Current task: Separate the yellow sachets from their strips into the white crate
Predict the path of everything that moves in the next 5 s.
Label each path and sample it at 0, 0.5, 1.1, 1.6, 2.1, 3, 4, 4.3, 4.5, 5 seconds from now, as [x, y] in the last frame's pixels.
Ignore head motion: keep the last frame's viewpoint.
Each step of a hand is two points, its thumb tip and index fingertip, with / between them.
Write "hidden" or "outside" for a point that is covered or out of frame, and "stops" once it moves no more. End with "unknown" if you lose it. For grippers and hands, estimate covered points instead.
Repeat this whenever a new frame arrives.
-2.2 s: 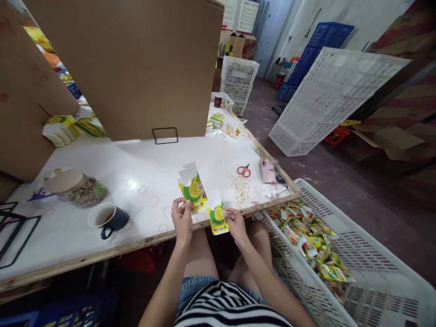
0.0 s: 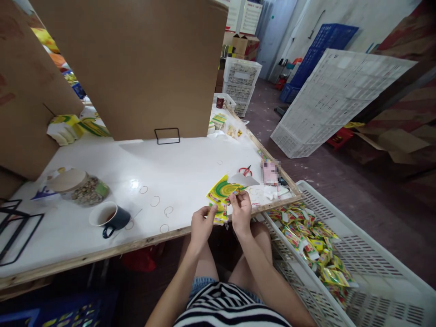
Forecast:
stack of flat yellow-green packets: [219, 213] [219, 216] [218, 213] [220, 210] [202, 190] [212, 201] stops
yellow-green paper packet: hidden hidden hidden hidden hidden [217, 206] [226, 225] [225, 227] [228, 225] [228, 224]
left hand: [216, 207]/[217, 214] [217, 210]/[217, 214] [213, 208]/[215, 209] [220, 206]/[218, 212] [205, 200]/[206, 197] [214, 214]/[213, 208] [222, 216]/[222, 211] [221, 215]/[219, 220] [224, 219]/[217, 209] [226, 225]/[216, 205]
right hand: [231, 193]/[235, 195] [232, 194]/[233, 194] [228, 195]/[229, 198] [229, 194]/[230, 198] [235, 189]/[236, 192] [219, 208]/[222, 196] [231, 214]/[229, 213] [231, 217]/[229, 220] [234, 214]/[234, 211] [234, 217]/[237, 206]

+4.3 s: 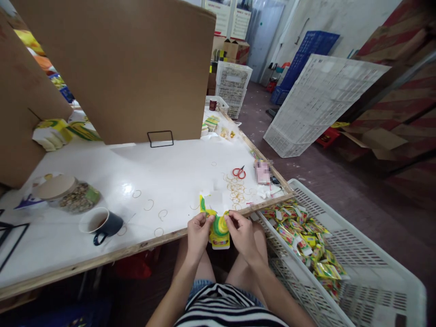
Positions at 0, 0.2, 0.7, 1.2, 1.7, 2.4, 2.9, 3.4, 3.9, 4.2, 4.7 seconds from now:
yellow-green paper packet: [219, 227] [222, 225] [222, 225] [225, 236] [227, 238] [230, 237] hidden hidden hidden hidden hidden
yellow-green paper packet: hidden hidden hidden hidden hidden hidden hidden [209, 206] [211, 213] [219, 220] [225, 225]
left hand: [215, 216]/[214, 221] [218, 220]/[211, 211] [220, 225]/[211, 206] [222, 233]/[219, 222] [225, 234]/[222, 213] [228, 232]/[225, 215] [211, 210]/[202, 201] [205, 211]/[201, 205] [212, 209]/[216, 209] [215, 211]/[219, 210] [224, 226]/[219, 208]
right hand: [226, 217]/[223, 220] [228, 215]/[228, 212] [228, 217]/[231, 207] [229, 222]/[228, 215] [237, 214]/[235, 212] [232, 220]/[228, 216] [267, 212]/[268, 206] [211, 207]/[206, 199] [211, 201]/[214, 197] [223, 208]/[226, 204] [231, 217]/[232, 204]

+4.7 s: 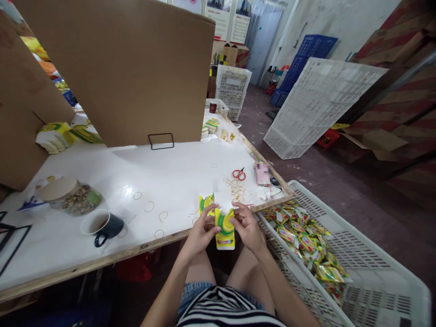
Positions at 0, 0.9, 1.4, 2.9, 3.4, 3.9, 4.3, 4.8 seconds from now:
yellow-green paper packet: hidden hidden hidden [213, 205] [220, 230] [224, 225] stops
left hand: [224, 228]/[219, 209] [223, 234]/[225, 213] [225, 237]/[226, 213] [205, 212]/[206, 211] [220, 220]/[227, 224] [222, 217]/[223, 215] [221, 218]/[217, 218] [223, 230]/[218, 207]
right hand: [231, 218]/[232, 205] [232, 226]/[230, 215] [231, 226]/[230, 215] [216, 211]/[212, 201] [220, 211]/[225, 211] [229, 217]/[230, 223] [229, 217]/[232, 224] [234, 218]/[236, 204]

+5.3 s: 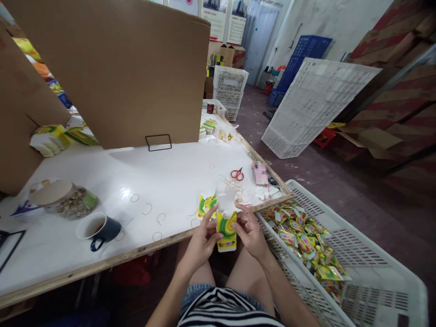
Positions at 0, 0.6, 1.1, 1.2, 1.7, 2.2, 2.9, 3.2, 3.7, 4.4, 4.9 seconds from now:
yellow-green paper packet: [226, 229] [229, 238] [226, 231] [226, 233] [225, 232] [233, 234] hidden hidden hidden hidden hidden
yellow-green paper packet: hidden hidden hidden hidden hidden hidden [222, 205] [227, 224] [231, 229] stops
left hand: [223, 234]/[218, 208] [227, 238]/[219, 213] [223, 232]/[223, 215] [224, 234]/[224, 215] [226, 233]/[223, 214] [231, 228]/[231, 215] [218, 208]/[219, 208] [228, 218]/[229, 222] [228, 219]/[234, 217] [227, 219]/[221, 216] [229, 228]/[224, 207]
right hand: [234, 224]/[234, 208] [235, 219]/[230, 213] [230, 225]/[226, 214] [228, 225]/[225, 215] [230, 225]/[227, 213] [243, 219]/[241, 218] [237, 214]/[236, 201] [231, 214]/[233, 205] [237, 217]/[241, 208] [236, 220]/[236, 221] [238, 223]/[237, 212]

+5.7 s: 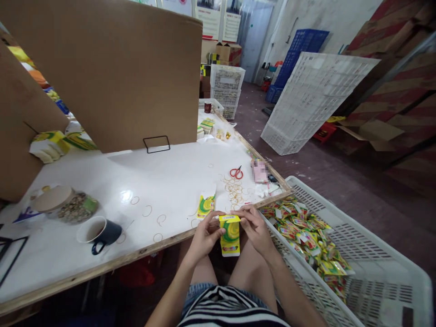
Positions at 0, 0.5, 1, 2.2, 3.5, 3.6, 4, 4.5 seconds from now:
yellow-green paper packet: hidden hidden hidden [214, 206] [230, 231] [230, 235] stops
left hand: [228, 230]/[226, 215] [228, 232]/[228, 214] [231, 230]/[229, 216] [210, 211]/[210, 209] [228, 231]/[223, 212] [229, 234]/[225, 217] [231, 235]/[226, 213] [230, 235]/[230, 214]
right hand: [239, 219]/[232, 216] [233, 225]/[232, 216] [238, 219]/[234, 216] [224, 215]/[221, 204] [236, 221]/[234, 211] [236, 222]/[232, 219] [239, 218]/[234, 211] [234, 225]/[233, 217]

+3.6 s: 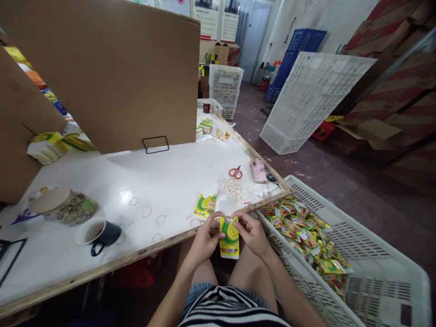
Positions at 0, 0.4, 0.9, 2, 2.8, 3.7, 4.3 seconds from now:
left hand: [228, 235]/[224, 217] [230, 235]/[225, 214] [229, 235]/[229, 215] [209, 208]/[204, 200] [225, 222]/[231, 224] [225, 222]/[226, 219] [227, 226]/[230, 223]
right hand: [235, 222]/[231, 219] [238, 218]/[233, 211] [233, 225]/[232, 217] [286, 210]/[284, 207] [228, 218]/[232, 213] [231, 218]/[233, 212] [228, 218]/[227, 224]

